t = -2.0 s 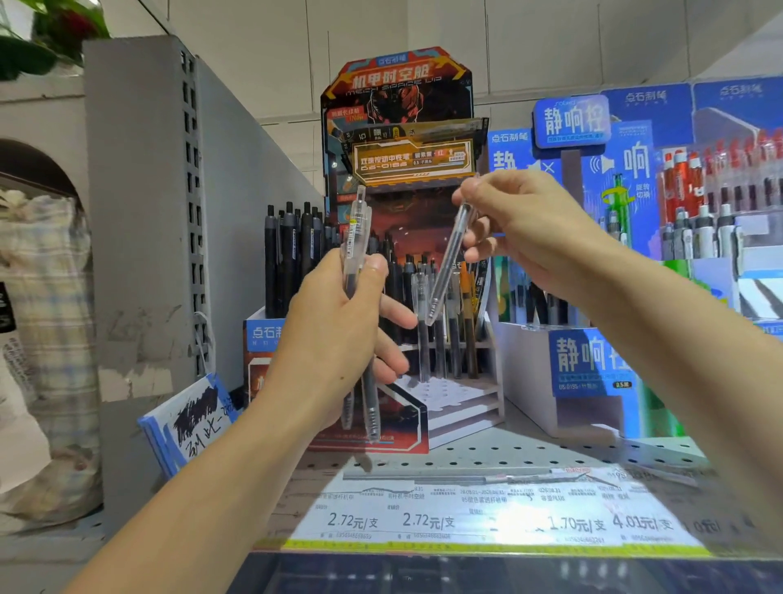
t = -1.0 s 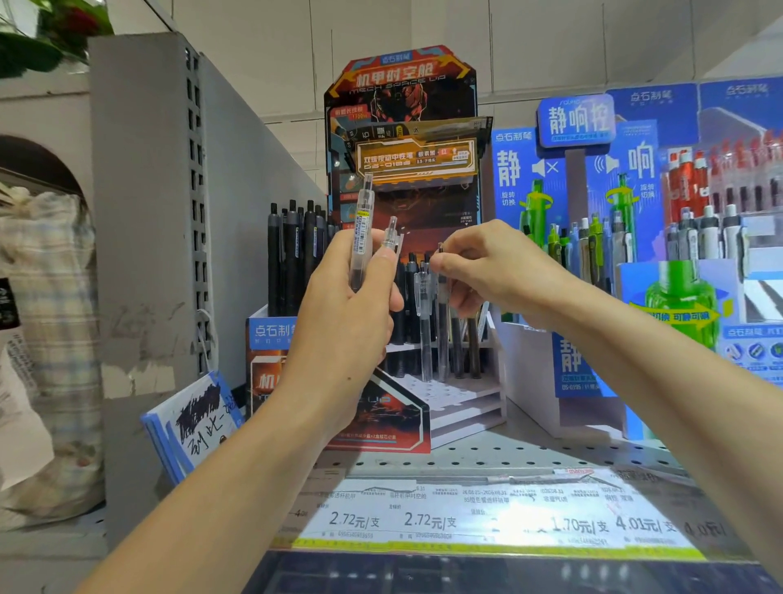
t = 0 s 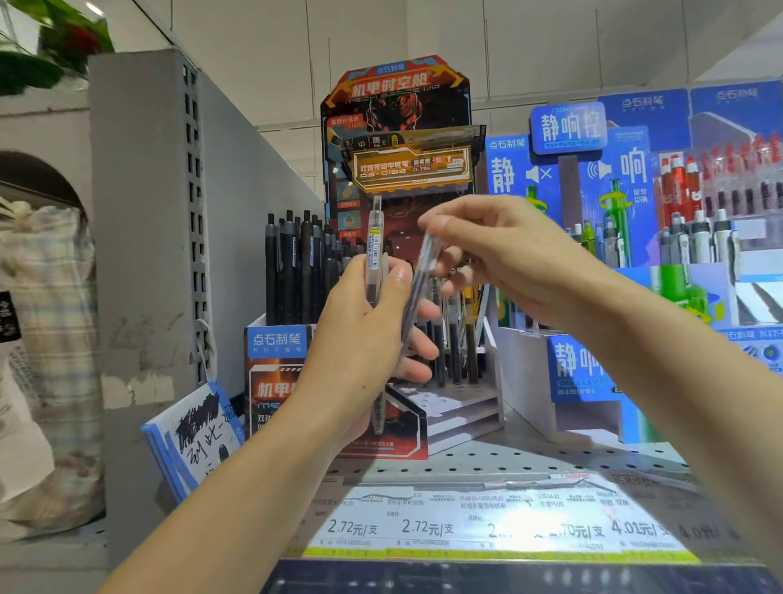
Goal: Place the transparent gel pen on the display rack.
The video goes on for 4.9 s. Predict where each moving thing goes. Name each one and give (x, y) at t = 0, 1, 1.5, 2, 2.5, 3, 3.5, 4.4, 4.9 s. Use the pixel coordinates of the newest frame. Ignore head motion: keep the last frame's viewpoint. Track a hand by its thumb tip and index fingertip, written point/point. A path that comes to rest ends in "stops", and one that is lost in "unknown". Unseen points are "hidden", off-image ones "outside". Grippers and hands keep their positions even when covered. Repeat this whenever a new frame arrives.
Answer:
transparent gel pen: (416, 291) (453, 326) hidden hidden hidden hidden hidden hidden hidden
transparent gel pen: hidden (392, 249) (411, 270) (452, 270) (429, 330) (420, 331) (422, 337) hidden hidden
transparent gel pen: (374, 267) (362, 265) (373, 268) (351, 267) (375, 247) (391, 255) (406, 252) (416, 264) (449, 304)
left hand: (404, 262)/(412, 267) (388, 246)/(412, 249) (401, 265)/(420, 262) (380, 240)/(383, 279) (371, 258)/(395, 265) (391, 276)/(406, 253) (407, 275)/(411, 246) (407, 281)/(417, 285) (466, 406)/(469, 420)
right hand: (436, 220)/(425, 226) (444, 279)/(457, 275) (421, 233)/(410, 255) (483, 203)/(475, 218) (430, 265)/(430, 278) (413, 276)/(417, 269) (412, 280)/(421, 280) (410, 229)/(410, 257) (450, 246)/(453, 272)

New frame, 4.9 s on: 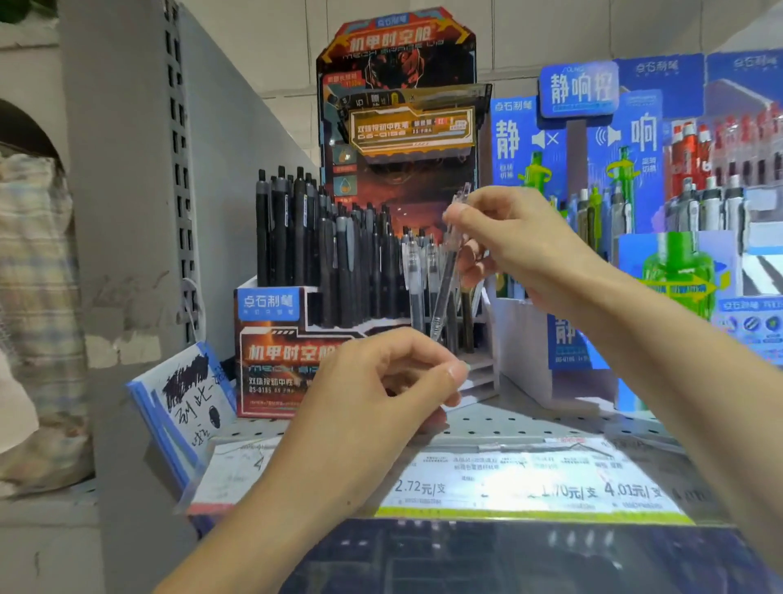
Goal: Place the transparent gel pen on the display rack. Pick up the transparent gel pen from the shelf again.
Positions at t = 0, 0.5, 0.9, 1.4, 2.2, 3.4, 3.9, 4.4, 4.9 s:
transparent gel pen: (448, 269) (437, 294) (431, 298) (432, 297) (456, 298) hidden hidden hidden hidden
left hand: (463, 369)/(465, 383) (495, 435)/(496, 443) (503, 446)/(498, 453) (503, 443)/(497, 451) (668, 402)/(658, 424) unknown
right hand: (451, 209)/(453, 237) (426, 247)/(439, 257) (421, 257)/(442, 279) (425, 261)/(439, 285) (561, 218)/(569, 234) outside outside outside outside

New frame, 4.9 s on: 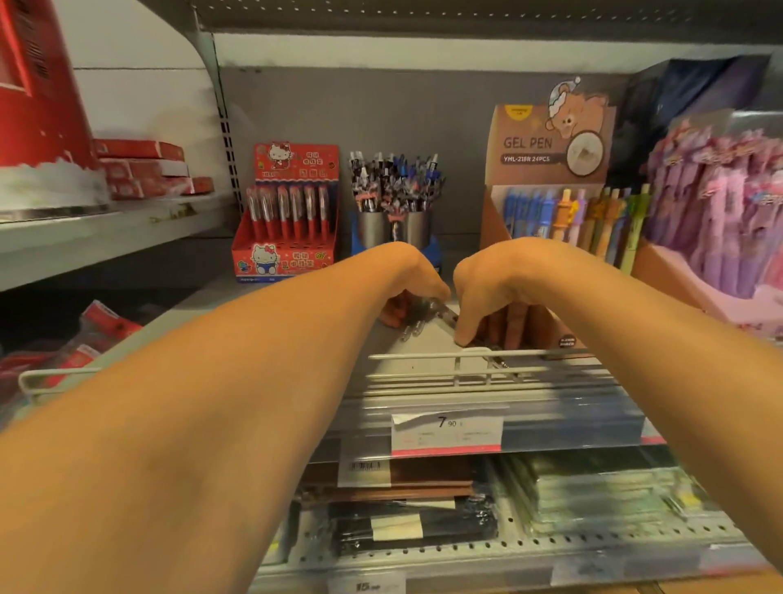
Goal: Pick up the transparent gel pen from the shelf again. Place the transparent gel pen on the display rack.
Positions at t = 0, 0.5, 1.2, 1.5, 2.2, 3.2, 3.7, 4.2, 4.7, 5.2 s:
transparent gel pen: (471, 333) (481, 321) (439, 218) (429, 201) (50, 31) hidden hidden outside outside outside
transparent gel pen: hidden hidden (425, 250) (340, 249) outside hidden hidden hidden outside outside
transparent gel pen: hidden hidden (388, 259) (326, 250) outside hidden hidden hidden outside outside
transparent gel pen: hidden hidden (384, 265) (325, 264) outside hidden hidden hidden outside outside
left hand: (438, 303)/(412, 309) (412, 296)/(398, 298) (412, 176)/(394, 196) (328, 178)/(336, 193) outside unknown
right hand: (465, 346)/(477, 331) (458, 315)/(461, 319) (412, 224)/(416, 228) (410, 207)/(412, 231) outside/(4, 60) unknown

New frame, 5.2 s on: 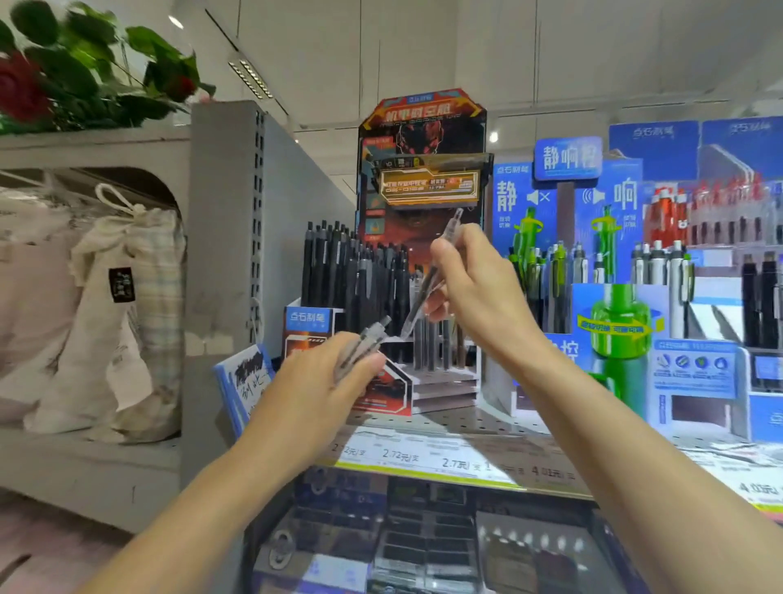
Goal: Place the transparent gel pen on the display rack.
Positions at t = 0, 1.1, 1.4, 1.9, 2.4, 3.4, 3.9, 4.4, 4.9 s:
transparent gel pen: (431, 277) (427, 309) (424, 318) (416, 323) stops
transparent gel pen: (362, 348) (383, 369) (379, 367) (377, 368) (374, 365) (454, 296) (436, 310) (453, 294) (450, 315)
transparent gel pen: (358, 352) (378, 371) (374, 369) (371, 369) (368, 366) (366, 345) (372, 348) stops
transparent gel pen: (349, 359) (371, 376) (367, 373) stops
left hand: (379, 352)/(359, 380) (405, 363)/(399, 385) (399, 361)/(394, 390) (396, 360)/(391, 390) (389, 355)/(392, 382) (378, 340)/(394, 338) (382, 346)/(399, 341) stops
right hand: (439, 243)/(444, 263) (425, 277)/(440, 265) (420, 285)/(435, 271) (416, 291)/(424, 300) (415, 292)/(427, 306) (462, 270)/(467, 269) (431, 277)/(450, 279) (449, 263)/(468, 262) (441, 287)/(465, 282)

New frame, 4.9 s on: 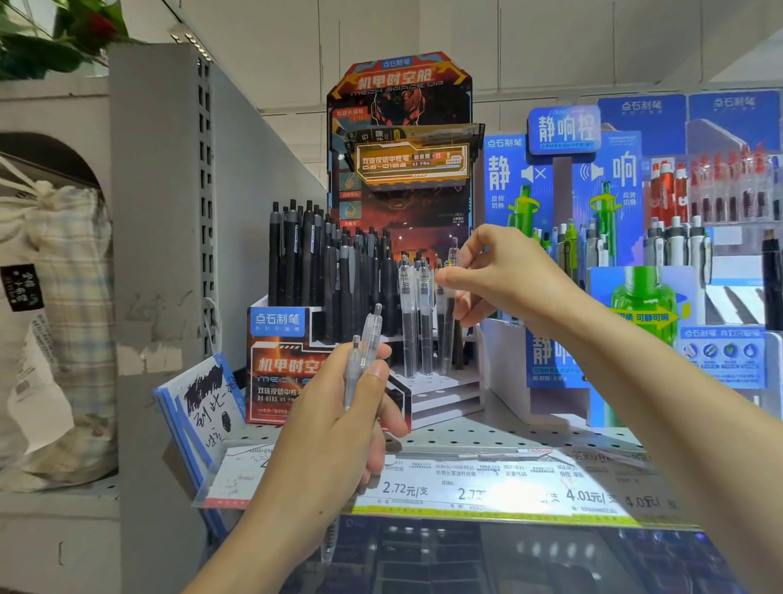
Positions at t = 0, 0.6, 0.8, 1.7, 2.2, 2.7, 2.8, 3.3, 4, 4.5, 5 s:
transparent gel pen: (366, 352) (372, 348) (374, 347) (440, 279) (441, 310) (422, 318) (420, 319) (423, 316) (426, 314) (419, 317) (419, 317)
transparent gel pen: (351, 386) (352, 385) (353, 386) (338, 390) (341, 382) (348, 382) (349, 385) (348, 383) (352, 381) (360, 389) (426, 286)
left hand: (380, 356)/(401, 350) (386, 356)/(404, 372) (386, 353)/(404, 373) (349, 305)/(389, 333) (349, 320)/(376, 315) (349, 325)/(381, 314) (351, 325)/(383, 313) (354, 328)/(383, 312) (361, 329)/(389, 311) (361, 333)/(386, 294) (395, 350)/(410, 352)
right hand: (436, 276)/(464, 270) (431, 300)/(460, 304) (434, 306)/(459, 311) (448, 234)/(445, 254) (446, 265)/(446, 279) (417, 277)/(435, 272) (412, 279)/(432, 281) (406, 280)/(440, 301) (409, 280)/(446, 309) (386, 278)/(408, 323) (441, 239)/(434, 267)

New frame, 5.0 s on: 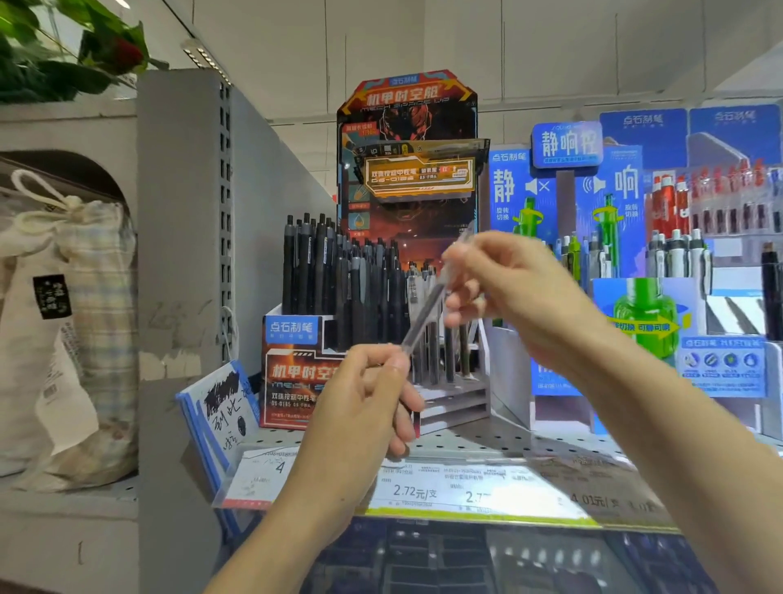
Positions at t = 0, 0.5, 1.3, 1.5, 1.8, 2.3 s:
transparent gel pen: (434, 296) (469, 314) (448, 326) stops
left hand: (405, 357)/(419, 360) (479, 442)/(475, 454) (478, 437)/(473, 458) stops
right hand: (449, 252)/(442, 278) (470, 269)/(479, 294) (441, 294)/(462, 307) (441, 294)/(462, 309) (439, 292)/(461, 311) (416, 276)/(429, 275)

